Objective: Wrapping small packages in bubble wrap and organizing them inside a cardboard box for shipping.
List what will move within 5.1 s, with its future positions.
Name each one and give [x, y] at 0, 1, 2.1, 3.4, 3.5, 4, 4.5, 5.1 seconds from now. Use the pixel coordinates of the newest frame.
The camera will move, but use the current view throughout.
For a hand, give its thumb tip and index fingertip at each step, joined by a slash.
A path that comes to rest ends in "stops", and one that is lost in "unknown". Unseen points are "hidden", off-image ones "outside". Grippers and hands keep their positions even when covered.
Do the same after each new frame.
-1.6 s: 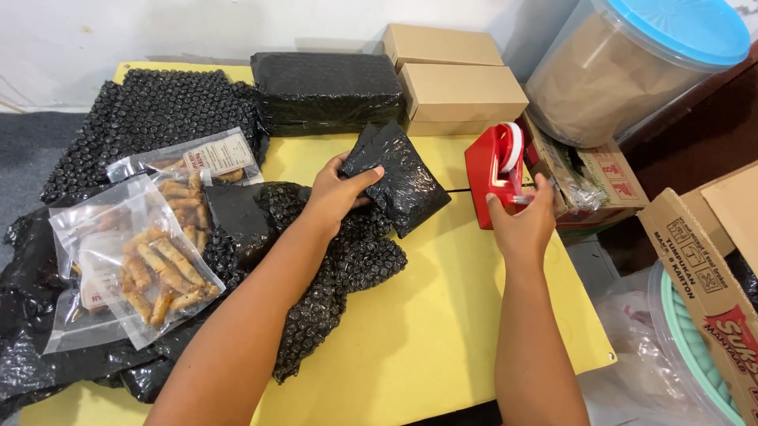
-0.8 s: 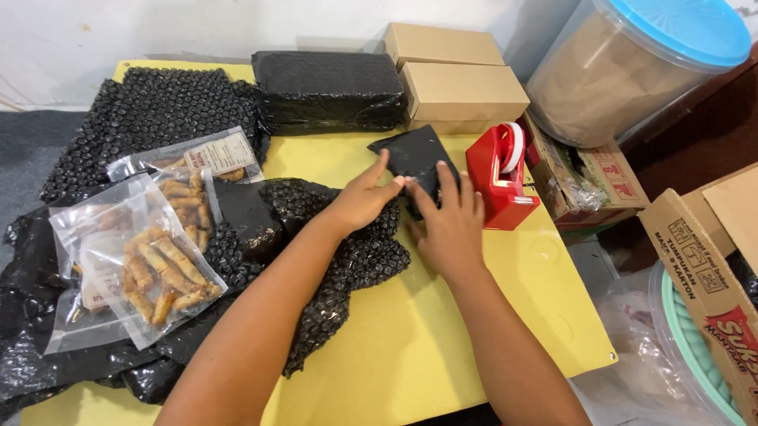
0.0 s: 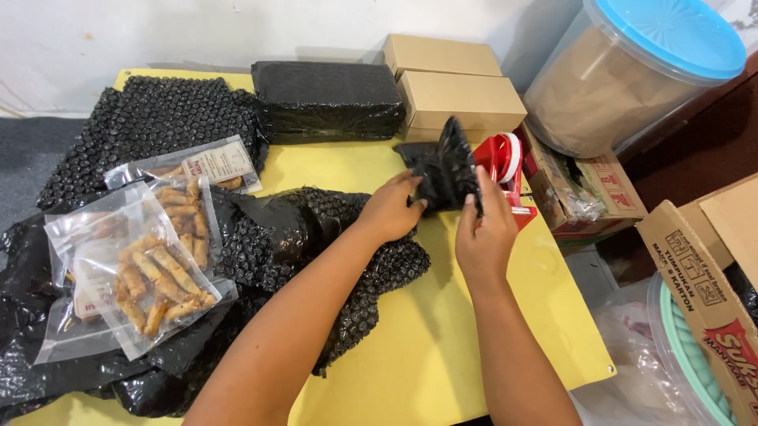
large black bubble wrap sheet: [343, 266] [358, 237] [377, 203] [351, 200] [350, 205] [288, 223] [319, 252] [330, 247]
left hand: [424, 199]/[419, 176] [335, 168]/[332, 129] [357, 198]/[345, 161] [321, 202]/[305, 177] [302, 181]/[303, 171] [305, 189]/[293, 169] [279, 186]/[265, 164] [293, 184]/[240, 128]
right hand: [472, 198]/[479, 167] [432, 209]/[430, 202] [425, 217]/[441, 189] [463, 229]/[448, 200] [449, 238]/[444, 218] [444, 207]/[436, 190] [422, 222]/[426, 189] [509, 188]/[518, 163]

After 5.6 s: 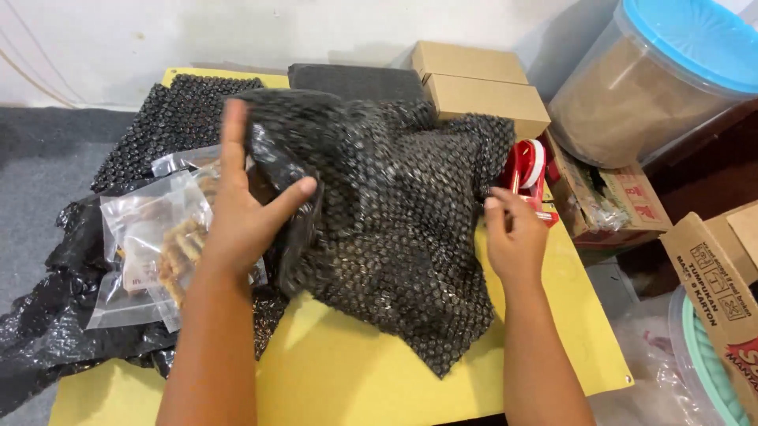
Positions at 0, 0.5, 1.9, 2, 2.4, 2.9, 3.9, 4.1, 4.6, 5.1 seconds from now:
large black bubble wrap sheet: [379, 213] [364, 243] [374, 263] [373, 256] [367, 238] [369, 242] [377, 247] [385, 239] [364, 210] [355, 233]
left hand: [316, 178]/[233, 99] [259, 175]/[232, 131] [314, 203]/[302, 184] [304, 173]/[297, 153] [279, 187]/[245, 133] [374, 260]/[355, 219] [337, 255]/[346, 232] [341, 235]/[364, 220] [367, 160]/[386, 171] [331, 173]/[328, 122]
right hand: [493, 202]/[492, 191] [457, 242]/[452, 222] [434, 252]/[420, 224] [436, 243]/[427, 212] [410, 261]/[417, 199] [393, 271]/[392, 229] [413, 252]/[410, 230] [461, 226]/[460, 200] [499, 219]/[503, 198] [466, 206]/[436, 216]

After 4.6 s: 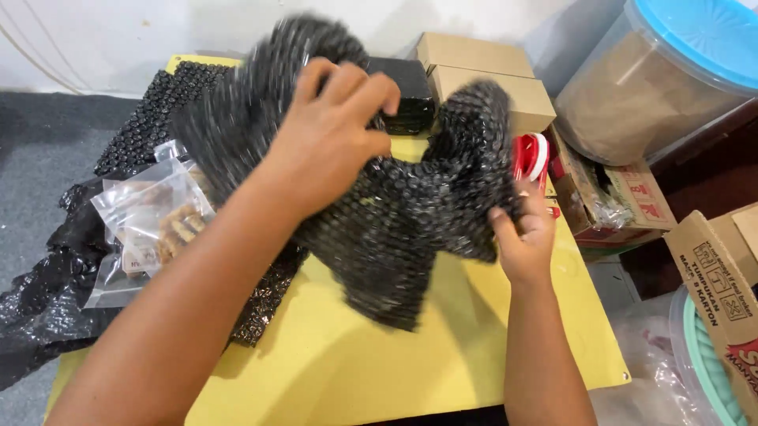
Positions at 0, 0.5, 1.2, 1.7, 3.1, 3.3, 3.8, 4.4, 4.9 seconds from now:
large black bubble wrap sheet: [361, 195] [353, 219] [400, 193] [396, 180] [322, 195] [323, 199] [318, 195] [378, 160] [331, 175]
left hand: [364, 144]/[383, 155] [329, 157]/[327, 105] [345, 195]/[325, 133] [312, 182]/[304, 132] [378, 275]/[366, 225] [374, 273]/[358, 224] [371, 264]/[363, 226] [393, 192]/[371, 211] [287, 193]/[294, 170]
right hand: [497, 209]/[502, 188] [466, 196]/[435, 206] [537, 204]/[548, 169] [511, 203]/[518, 169] [404, 241]/[408, 221] [445, 223]/[449, 227] [453, 205]/[456, 174] [588, 198]/[589, 180] [435, 225]/[434, 202]

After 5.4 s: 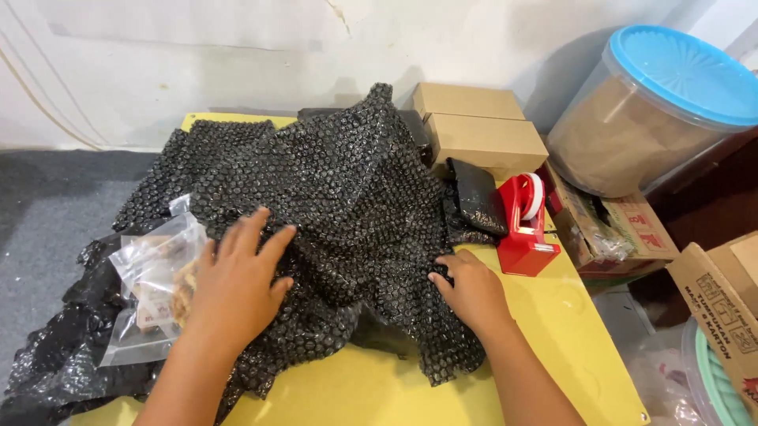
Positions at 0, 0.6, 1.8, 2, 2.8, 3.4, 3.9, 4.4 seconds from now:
large black bubble wrap sheet: [343, 231] [362, 235] [348, 266] [336, 258] [351, 258] [351, 265] [361, 268] [363, 274]
left hand: [289, 284]/[290, 232] [229, 258]/[252, 221] [270, 280]/[261, 244] [384, 296]/[376, 253] [389, 302]/[373, 255] [379, 283]/[363, 247] [380, 228]/[366, 201] [429, 197]/[420, 178]
right hand: [436, 276]/[438, 262] [481, 246]/[488, 233] [389, 305]/[389, 265] [389, 305]/[389, 268] [412, 210]/[436, 194] [381, 250]/[384, 207] [384, 252]/[384, 219] [459, 186]/[456, 175]

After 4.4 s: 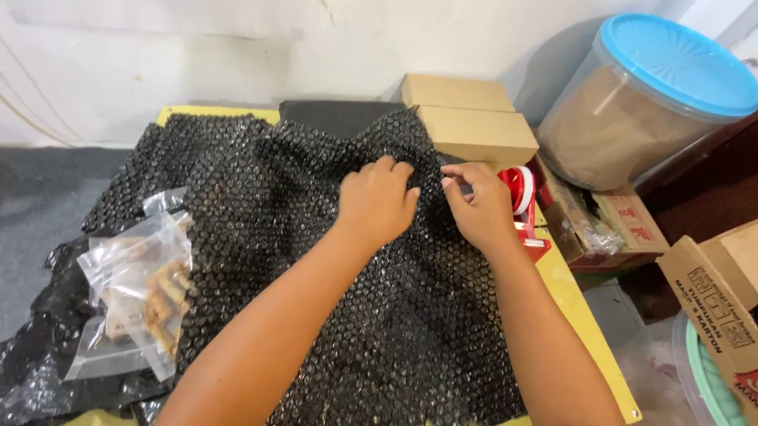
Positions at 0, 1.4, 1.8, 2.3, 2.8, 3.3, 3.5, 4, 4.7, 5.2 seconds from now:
large black bubble wrap sheet: [349, 272] [345, 270] [345, 270] [345, 270] [345, 270] [351, 291] [349, 278] [336, 266] stops
brown cardboard box with hinged lid: [477, 137] [503, 86] [493, 51] [336, 211] [357, 233] [365, 233] [359, 217] [362, 214] [363, 246] [365, 254]
left hand: [416, 191]/[406, 171] [463, 134]/[444, 98] [416, 97]/[401, 56] [276, 258]/[255, 222] [285, 270]/[263, 231] [233, 243]/[221, 228] [237, 209]/[235, 201] [296, 243]/[269, 211] [302, 268]/[262, 239] [312, 284]/[270, 244]
right hand: [447, 180]/[443, 168] [532, 85]/[543, 73] [531, 57]/[541, 50] [418, 218]/[419, 196] [437, 241]/[442, 210] [457, 250]/[458, 235] [460, 228]/[464, 217] [452, 234]/[454, 221] [439, 267]/[441, 239] [444, 285]/[448, 249]

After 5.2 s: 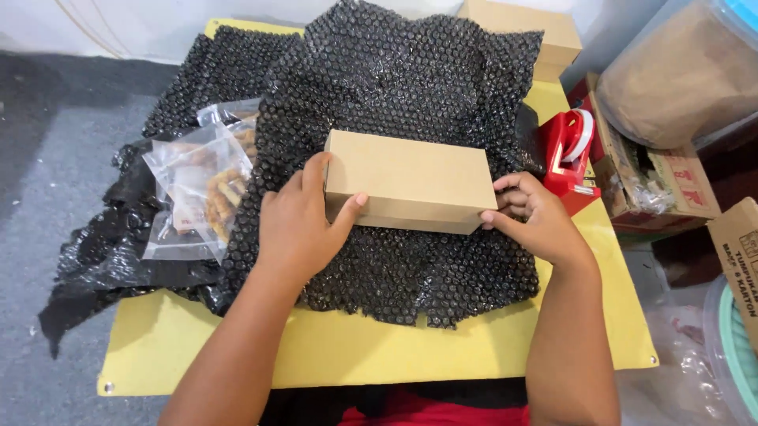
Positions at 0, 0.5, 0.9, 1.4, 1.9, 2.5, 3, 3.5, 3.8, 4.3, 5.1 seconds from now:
small black plastic-wrapped package bundle: [529, 137] [529, 137] [529, 137] [529, 137] [529, 137] [529, 137] [529, 137] [523, 124] [523, 120] [520, 109] [585, 84]
brown cardboard box with hinged lid: [409, 181] [410, 183] [413, 181] [417, 174] [414, 158] [412, 157] [409, 156] [398, 161] [400, 167] [398, 170] [402, 164]
left hand: [362, 197]/[324, 155] [350, 221]/[318, 142] [358, 220]/[307, 133] [349, 164]/[321, 102] [334, 63]/[324, 92] [336, 101]/[316, 86] [474, 124]/[508, 87] [500, 165]/[483, 161] [505, 164]/[478, 169] [499, 164]/[481, 165] [500, 100]/[479, 73]
right hand: [485, 217]/[493, 183] [482, 226]/[486, 172] [524, 174]/[523, 154] [541, 153]/[537, 157] [521, 104]/[526, 99] [487, 141]/[510, 96] [519, 167]/[502, 143] [530, 174]/[530, 147] [508, 185]/[525, 133] [517, 153]/[539, 110] [645, 115]/[627, 111]

